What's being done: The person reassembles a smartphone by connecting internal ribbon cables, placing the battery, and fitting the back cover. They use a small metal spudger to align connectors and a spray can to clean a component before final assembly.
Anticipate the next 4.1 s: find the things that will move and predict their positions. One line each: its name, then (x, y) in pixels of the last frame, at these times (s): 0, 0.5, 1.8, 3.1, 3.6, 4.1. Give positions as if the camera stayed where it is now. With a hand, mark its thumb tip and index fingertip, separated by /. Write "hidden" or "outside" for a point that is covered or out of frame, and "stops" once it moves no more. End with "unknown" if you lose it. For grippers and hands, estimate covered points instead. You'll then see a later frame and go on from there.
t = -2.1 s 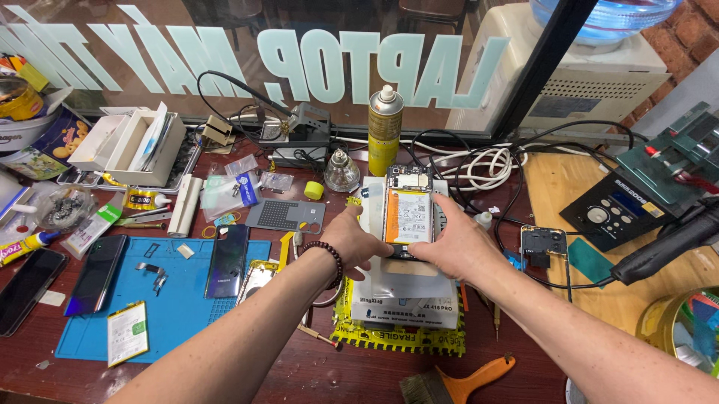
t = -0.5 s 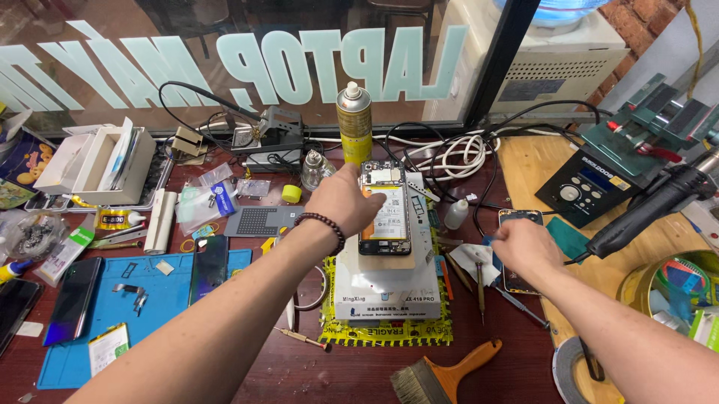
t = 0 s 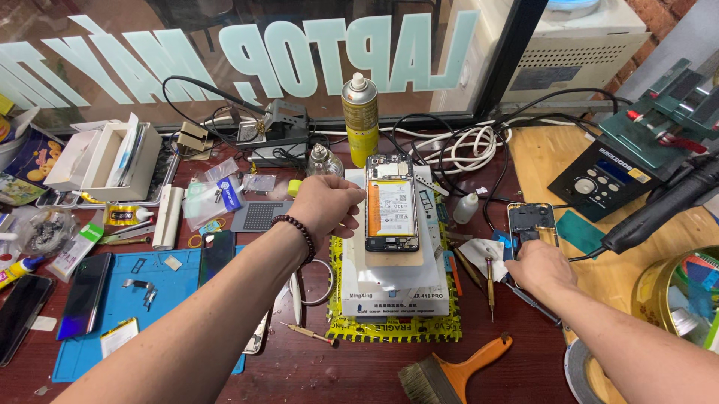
green phone back frame with camera rings: (532, 241) (551, 178) (388, 197) (397, 181) stops
left hand: (364, 194)/(359, 196) (354, 190)/(351, 191) (371, 200)/(365, 193) (383, 175)/(375, 154) stops
right hand: (512, 265)/(522, 263) (558, 200)/(560, 201) (421, 216)/(421, 206) (422, 188)/(423, 187) (415, 172)/(408, 168) (423, 167)/(416, 179)

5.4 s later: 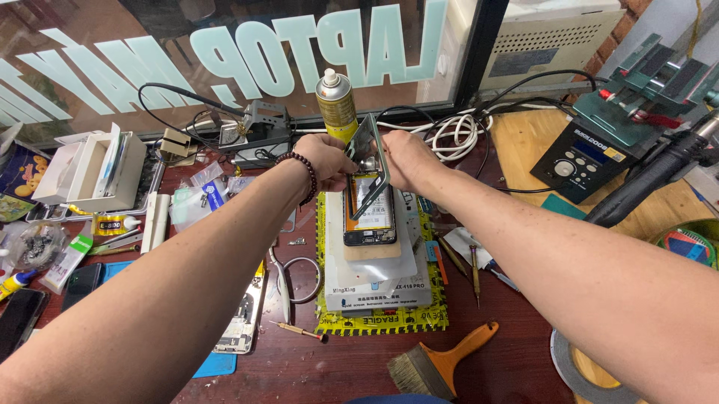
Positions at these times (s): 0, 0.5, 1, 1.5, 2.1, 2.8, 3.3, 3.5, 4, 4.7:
right hand: (377, 162)/(381, 165) (382, 161)/(387, 167) (384, 171)/(384, 169) (377, 172)/(368, 171) (380, 164)/(386, 166) (378, 174)/(372, 164) (375, 174)/(366, 165) (375, 188)/(366, 169) (383, 182)/(375, 175) (379, 170)/(375, 156)

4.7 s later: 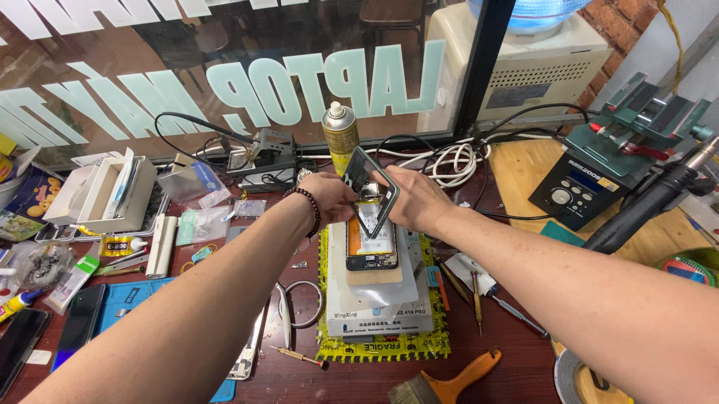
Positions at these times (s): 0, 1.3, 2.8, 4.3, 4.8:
right hand: (382, 199)/(378, 185) (379, 206)/(378, 184) (385, 214)/(378, 207) (384, 211)/(378, 203) (384, 209)/(376, 202)

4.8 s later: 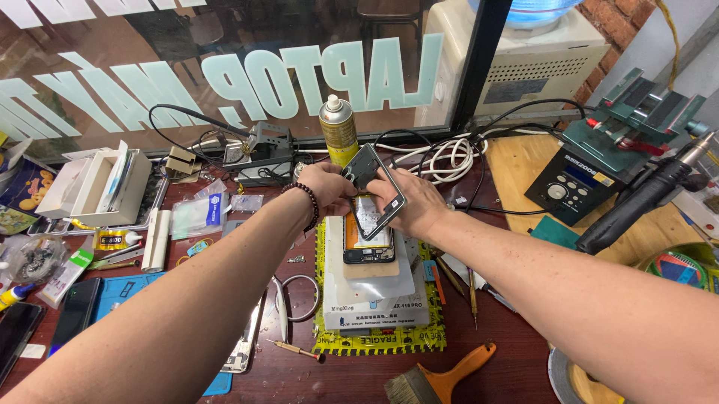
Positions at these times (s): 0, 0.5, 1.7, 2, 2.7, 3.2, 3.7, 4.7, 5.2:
opened smartphone with exposed battery: (368, 222) (368, 222) (368, 222) (368, 222) (368, 222) (368, 222) (369, 223) (367, 223) (369, 237)
green phone back frame with camera rings: (374, 192) (373, 201) (369, 203) (368, 202) (369, 203) (373, 214) (378, 220) (378, 224) (380, 237)
left hand: (355, 190)/(348, 172) (353, 197)/(346, 170) (353, 197)/(346, 169) (353, 196)/(346, 169) (354, 199)/(345, 170) (356, 197)/(346, 171) (354, 172)/(358, 175) (354, 174)/(352, 178) (355, 187)/(357, 189)
right hand: (380, 203)/(373, 195) (405, 184)/(399, 171) (398, 184)/(389, 180) (387, 197)/(388, 197) (390, 198)/(382, 194) (391, 209)/(393, 199) (392, 208)/(398, 202) (397, 209)/(396, 211) (401, 203)/(406, 188)

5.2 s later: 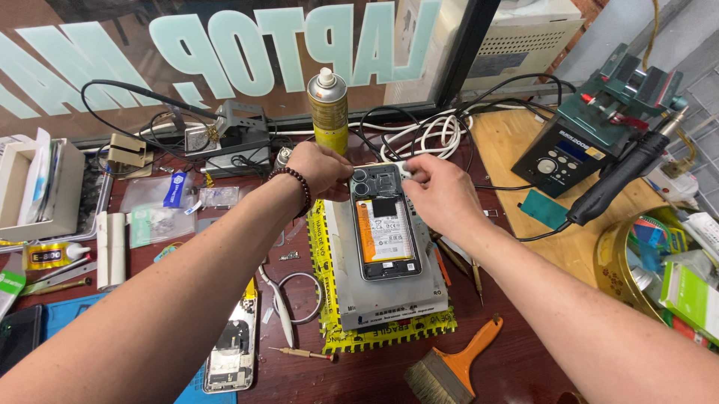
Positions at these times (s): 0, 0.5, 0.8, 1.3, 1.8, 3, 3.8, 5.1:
left hand: (352, 169)/(353, 171) (351, 166)/(351, 170) (350, 168)/(351, 169) (354, 185)/(352, 166) (356, 186)/(351, 163) (363, 192)/(352, 167) (365, 262)/(353, 262) (355, 239)/(344, 217)
right hand: (408, 185)/(409, 168) (388, 176)/(391, 162) (388, 177)/(387, 158) (388, 180)/(388, 160) (390, 177)/(387, 158) (394, 182)/(385, 168) (406, 260)/(395, 202) (419, 273)/(404, 235)

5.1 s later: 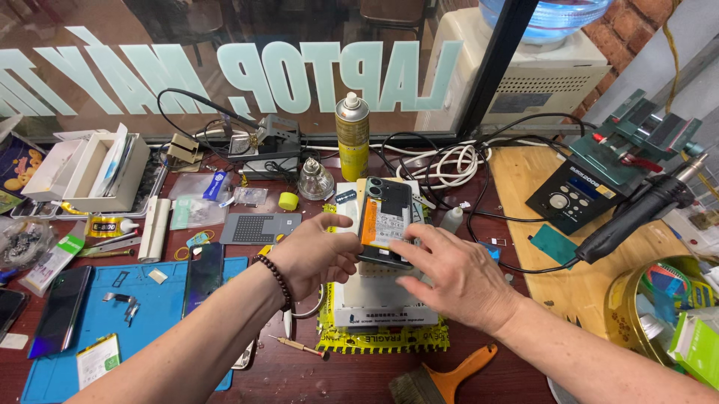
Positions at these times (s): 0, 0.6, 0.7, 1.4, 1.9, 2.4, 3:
opened smartphone with exposed battery: (385, 222) (399, 169) (400, 178) (389, 182) (414, 210) (401, 217) (375, 212)
green phone back frame with camera rings: (385, 221) (401, 137) (403, 143) (392, 177) (417, 198) (404, 201) (378, 198)
left hand: (356, 246)/(350, 227) (390, 146)/(391, 133) (387, 149)/(391, 141) (387, 162)/(390, 148) (408, 208)/(404, 201) (393, 205)/(392, 197) (359, 204)/(361, 192)
right hand: (407, 283)/(396, 246) (415, 147)/(405, 143) (415, 151)/(406, 147) (437, 153)/(415, 141) (426, 207)/(419, 193) (410, 208)/(406, 194) (383, 210)/(380, 186)

